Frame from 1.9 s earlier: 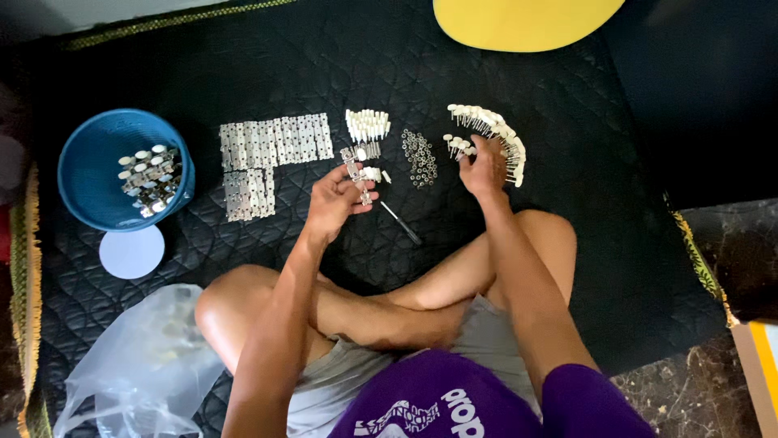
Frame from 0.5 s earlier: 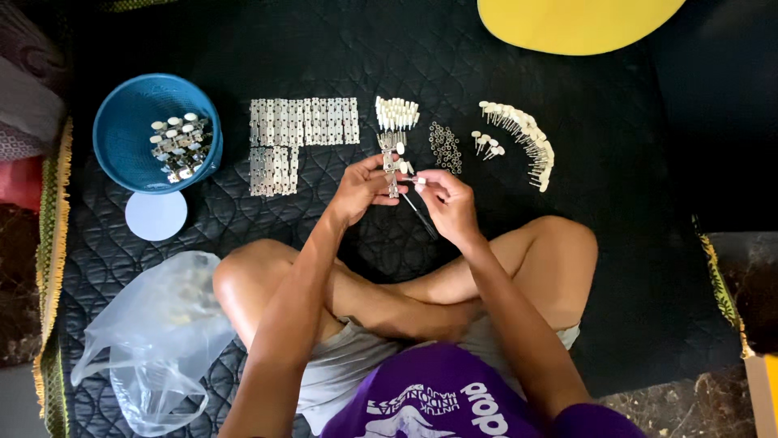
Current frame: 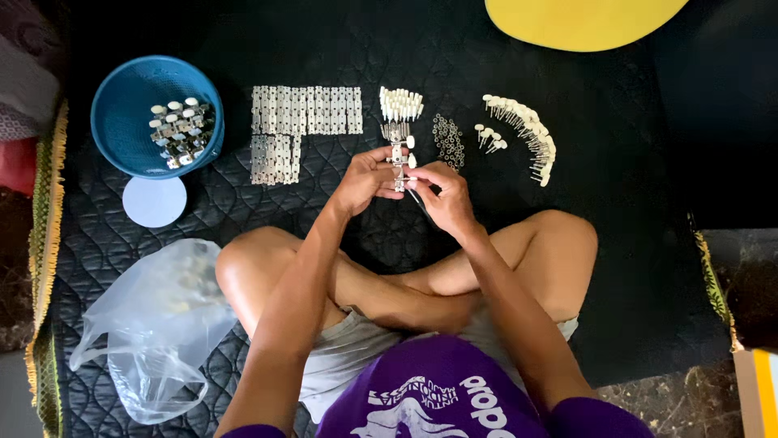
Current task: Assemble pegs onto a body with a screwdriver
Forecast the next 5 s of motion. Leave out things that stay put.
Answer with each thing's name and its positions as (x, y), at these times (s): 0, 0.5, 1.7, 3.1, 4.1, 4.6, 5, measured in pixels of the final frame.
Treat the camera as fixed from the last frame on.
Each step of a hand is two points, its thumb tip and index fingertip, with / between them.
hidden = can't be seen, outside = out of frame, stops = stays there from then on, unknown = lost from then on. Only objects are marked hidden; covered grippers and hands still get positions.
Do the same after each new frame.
metal tuner plate with pegs: (397, 167) (398, 166) (389, 169) (390, 169) (371, 162) (377, 157) (389, 166)
tuning peg with white button: (412, 179) (410, 184) (404, 186) (407, 186) (388, 176) (396, 173) (405, 184)
white roller post: (416, 158) (416, 158) (416, 158) (416, 158) (416, 158) (419, 155) (397, 188)
left hand: (401, 171)/(407, 151) (401, 173)/(405, 157) (394, 186)/(394, 163) (396, 181)/(395, 161) (373, 157)/(377, 154) (382, 169)/(381, 150) (394, 178)/(394, 159)
right hand: (410, 180)/(406, 173) (409, 183)/(402, 177) (402, 194)/(402, 177) (407, 181)/(401, 179) (424, 168)/(425, 163) (420, 161)/(416, 143) (404, 186)/(404, 178)

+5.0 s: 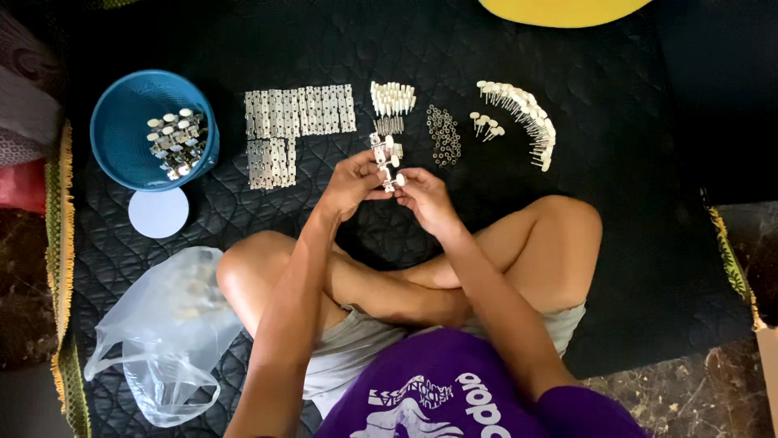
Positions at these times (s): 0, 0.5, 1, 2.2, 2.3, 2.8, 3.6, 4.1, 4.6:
metal tuner plate with pegs: (382, 163) (385, 168) (384, 168) (385, 161) (385, 156) (391, 195) (384, 181) (376, 176) (378, 183)
tuning peg with white button: (399, 180) (401, 186) (400, 185) (408, 151) (412, 147) (399, 168) (381, 160) stops
left hand: (387, 174)/(386, 155) (393, 180)/(392, 161) (392, 180)/(392, 159) (359, 151)/(378, 167) (351, 148)/(381, 163) (396, 195)/(402, 179) (390, 183)/(388, 168) (381, 176)/(380, 167) (389, 186)/(387, 172)
right hand: (399, 181)/(400, 173) (392, 184)/(390, 177) (392, 183)/(390, 176) (414, 164)/(402, 165) (418, 160)/(405, 164) (414, 171)/(411, 181) (396, 157)/(390, 164) (469, 128)/(464, 125) (458, 167)/(456, 163)

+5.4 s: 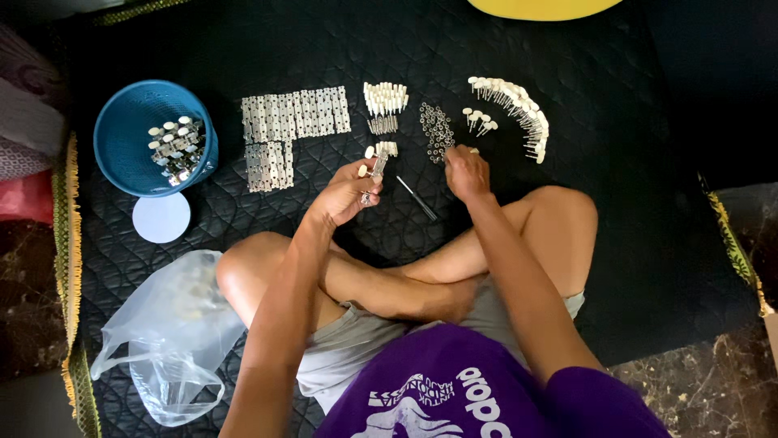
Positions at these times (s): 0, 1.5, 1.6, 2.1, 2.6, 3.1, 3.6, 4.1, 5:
small metal gear: (446, 156) (387, 153) (387, 153) (389, 154) (388, 157) (386, 160) (383, 161) (379, 162) hidden
black-handled screwdriver: (418, 200) hidden hidden hidden hidden hidden hidden (411, 196) (367, 158)
left hand: (383, 181)/(384, 166) (382, 171)/(380, 152) (382, 170)/(380, 152) (385, 175)/(383, 158) (384, 178)/(384, 163) (378, 162)/(386, 171) (380, 161)/(387, 172) (375, 161)/(384, 170) (372, 161)/(380, 171)
right hand: (450, 165)/(449, 163) (390, 159)/(395, 157) (389, 156)/(394, 155) (389, 158)/(397, 156) (388, 158)/(398, 156) (386, 163)/(391, 157) (384, 163)/(388, 155) (415, 210)/(421, 198) (388, 137)/(392, 146)

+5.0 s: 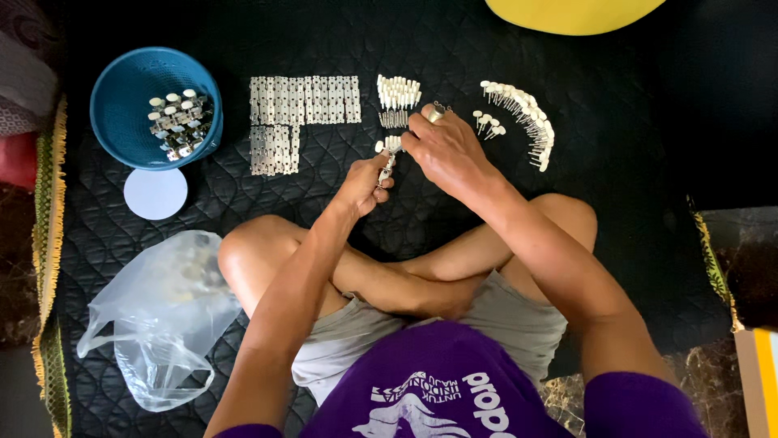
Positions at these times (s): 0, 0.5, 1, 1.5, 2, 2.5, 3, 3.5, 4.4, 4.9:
right hand: (414, 130)/(416, 139) (408, 143)/(416, 151) (416, 134)/(424, 150) (407, 137)/(412, 142) (405, 145)/(412, 157) (409, 145)/(412, 153) (407, 148)/(412, 157) (402, 151)/(407, 159) (405, 148)/(414, 159) (412, 142)/(415, 151)

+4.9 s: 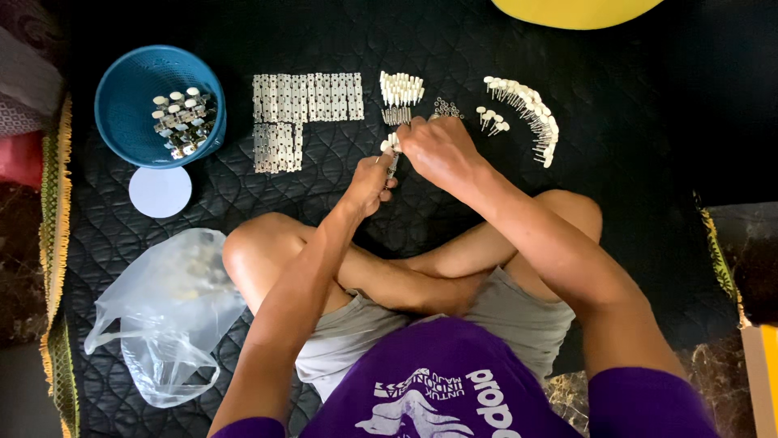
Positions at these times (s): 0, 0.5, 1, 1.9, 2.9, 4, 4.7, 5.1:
right hand: (415, 138)/(418, 147) (414, 137)/(409, 143) (417, 142)/(401, 137) (410, 140)/(402, 132) (417, 142)/(398, 129) (407, 129)/(406, 134) (403, 133)/(402, 132) (411, 136)/(395, 132)

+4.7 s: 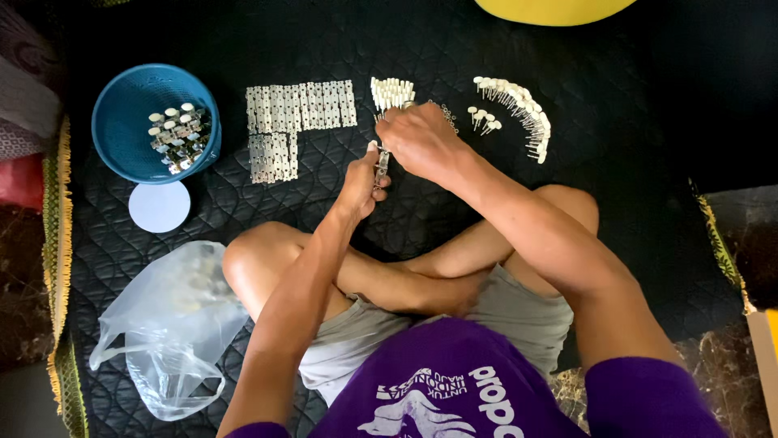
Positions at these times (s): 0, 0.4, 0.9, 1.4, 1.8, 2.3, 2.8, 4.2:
metal tuner plate with pegs: (382, 167) (381, 169) (383, 170) (372, 152) (395, 185) (400, 202) (402, 167) (401, 201)
tuning peg with white button: (372, 146) (373, 146) (374, 149) (363, 125) (404, 166) (417, 191) (416, 185) (402, 223)
black-handled screwdriver: hidden hidden hidden (427, 171) (420, 215) (420, 215) hidden hidden
left hand: (373, 145)/(384, 163) (375, 146)/(384, 165) (375, 153)/(387, 168) (376, 158)/(381, 139) (389, 196)/(404, 181) (399, 209)/(404, 181) (408, 157)/(408, 137) (407, 193)/(413, 176)
right hand: (394, 136)/(393, 135) (402, 138)/(386, 135) (402, 150)/(414, 159) (436, 180)/(441, 175) (422, 183)/(423, 160) (410, 200)/(404, 189) (407, 186)/(411, 176) (420, 190)/(419, 192)

